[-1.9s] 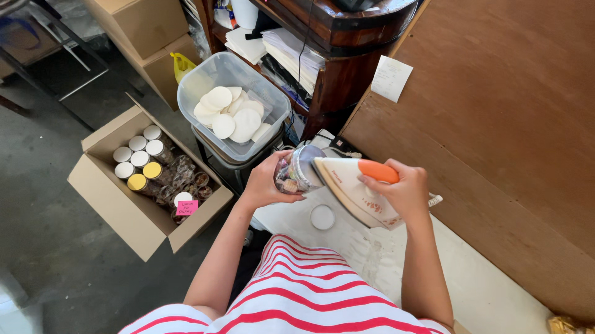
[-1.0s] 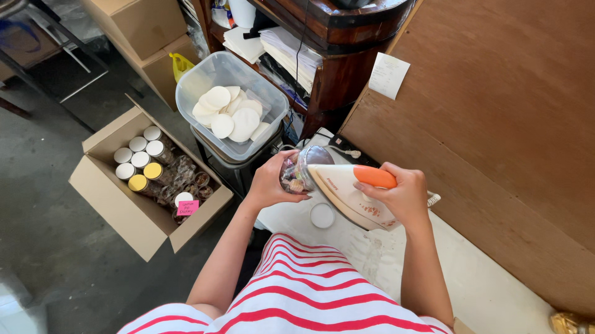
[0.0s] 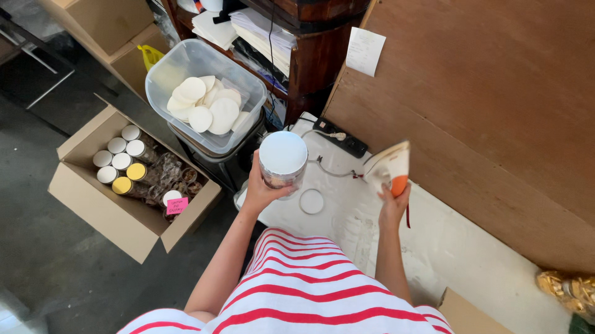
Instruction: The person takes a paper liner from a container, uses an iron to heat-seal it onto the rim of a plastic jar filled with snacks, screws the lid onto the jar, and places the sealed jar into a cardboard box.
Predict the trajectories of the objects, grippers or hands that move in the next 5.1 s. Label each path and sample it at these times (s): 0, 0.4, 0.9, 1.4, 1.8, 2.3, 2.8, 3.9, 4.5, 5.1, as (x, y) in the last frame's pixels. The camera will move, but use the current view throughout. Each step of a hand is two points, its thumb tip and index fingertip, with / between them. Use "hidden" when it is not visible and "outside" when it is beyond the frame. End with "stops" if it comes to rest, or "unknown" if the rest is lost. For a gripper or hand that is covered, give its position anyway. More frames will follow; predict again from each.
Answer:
white iron with orange handle: (390, 170) (369, 201) (369, 205) (364, 193) (362, 190) (330, 190) stops
clear plastic snack jar: (283, 162) (286, 167) (291, 170) (286, 171) (274, 171) (256, 157) (215, 151) (173, 151) (186, 152) (181, 152)
gold screw lid with white underside: (311, 201) (311, 201) (311, 201) (311, 201) (311, 201) (311, 201) (301, 187) (151, 120) (154, 117) (164, 125)
left hand: (294, 189)/(271, 149) (298, 193)/(275, 154) (301, 194)/(281, 158) (297, 195)/(276, 158) (286, 195)/(264, 158) (264, 183)/(247, 145) (220, 185)/(196, 120) (173, 180)/(180, 130) (187, 175)/(196, 127) (180, 173)/(196, 133)
right hand: (384, 185)/(402, 180) (368, 215)/(378, 212) (362, 220)/(373, 226) (356, 210)/(368, 210) (354, 208)/(375, 207) (303, 207)/(334, 203) (293, 181)/(315, 179) (174, 161)/(158, 90) (175, 162)/(155, 96) (190, 162)/(159, 110)

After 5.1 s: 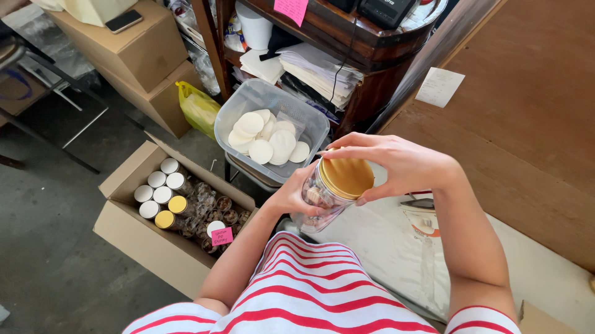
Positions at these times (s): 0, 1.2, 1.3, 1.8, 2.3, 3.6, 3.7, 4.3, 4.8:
gold screw lid with white underside: (347, 173) (343, 176) (349, 178) (358, 174) (349, 173) (346, 160) (342, 156) (337, 161) (340, 168)
left hand: (331, 214)/(336, 174) (336, 216)/(327, 169) (339, 222)/(332, 175) (341, 219)/(336, 174) (338, 216)/(333, 169) (339, 202)/(333, 158) (336, 199)/(327, 157) (332, 199)/(324, 158) (338, 212)/(323, 170)
right hand: (360, 204)/(326, 158) (327, 199)/(325, 161) (332, 204)/(324, 165) (353, 205)/(334, 162) (339, 206)/(326, 164) (356, 195)/(326, 150) (342, 186)/(323, 150) (340, 198)/(318, 137) (326, 196)/(321, 151)

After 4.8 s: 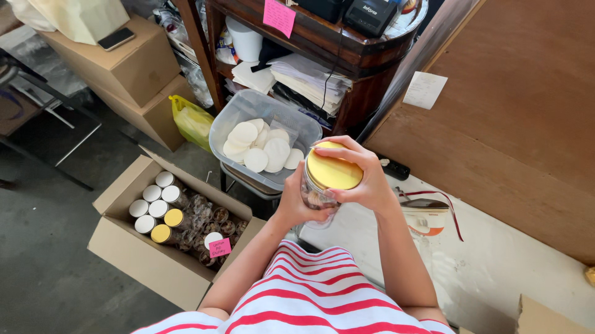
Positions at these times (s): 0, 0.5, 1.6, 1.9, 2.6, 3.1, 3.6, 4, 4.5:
clear plastic snack jar: (323, 191) (329, 184) (340, 185) (351, 188) (475, 281) outside outside outside outside
gold screw lid with white underside: (335, 166) (347, 165) (358, 166) (370, 173) (509, 269) outside outside outside outside
left hand: (335, 212)/(319, 172) (344, 207)/(323, 162) (358, 209)/(331, 163) (364, 211)/(341, 165) (472, 308)/(470, 253) outside outside outside outside
right hand: (323, 195)/(316, 152) (328, 183)/(336, 149) (332, 177)/(350, 150) (338, 181)/(366, 153) (488, 284)/(520, 242) outside outside outside outside

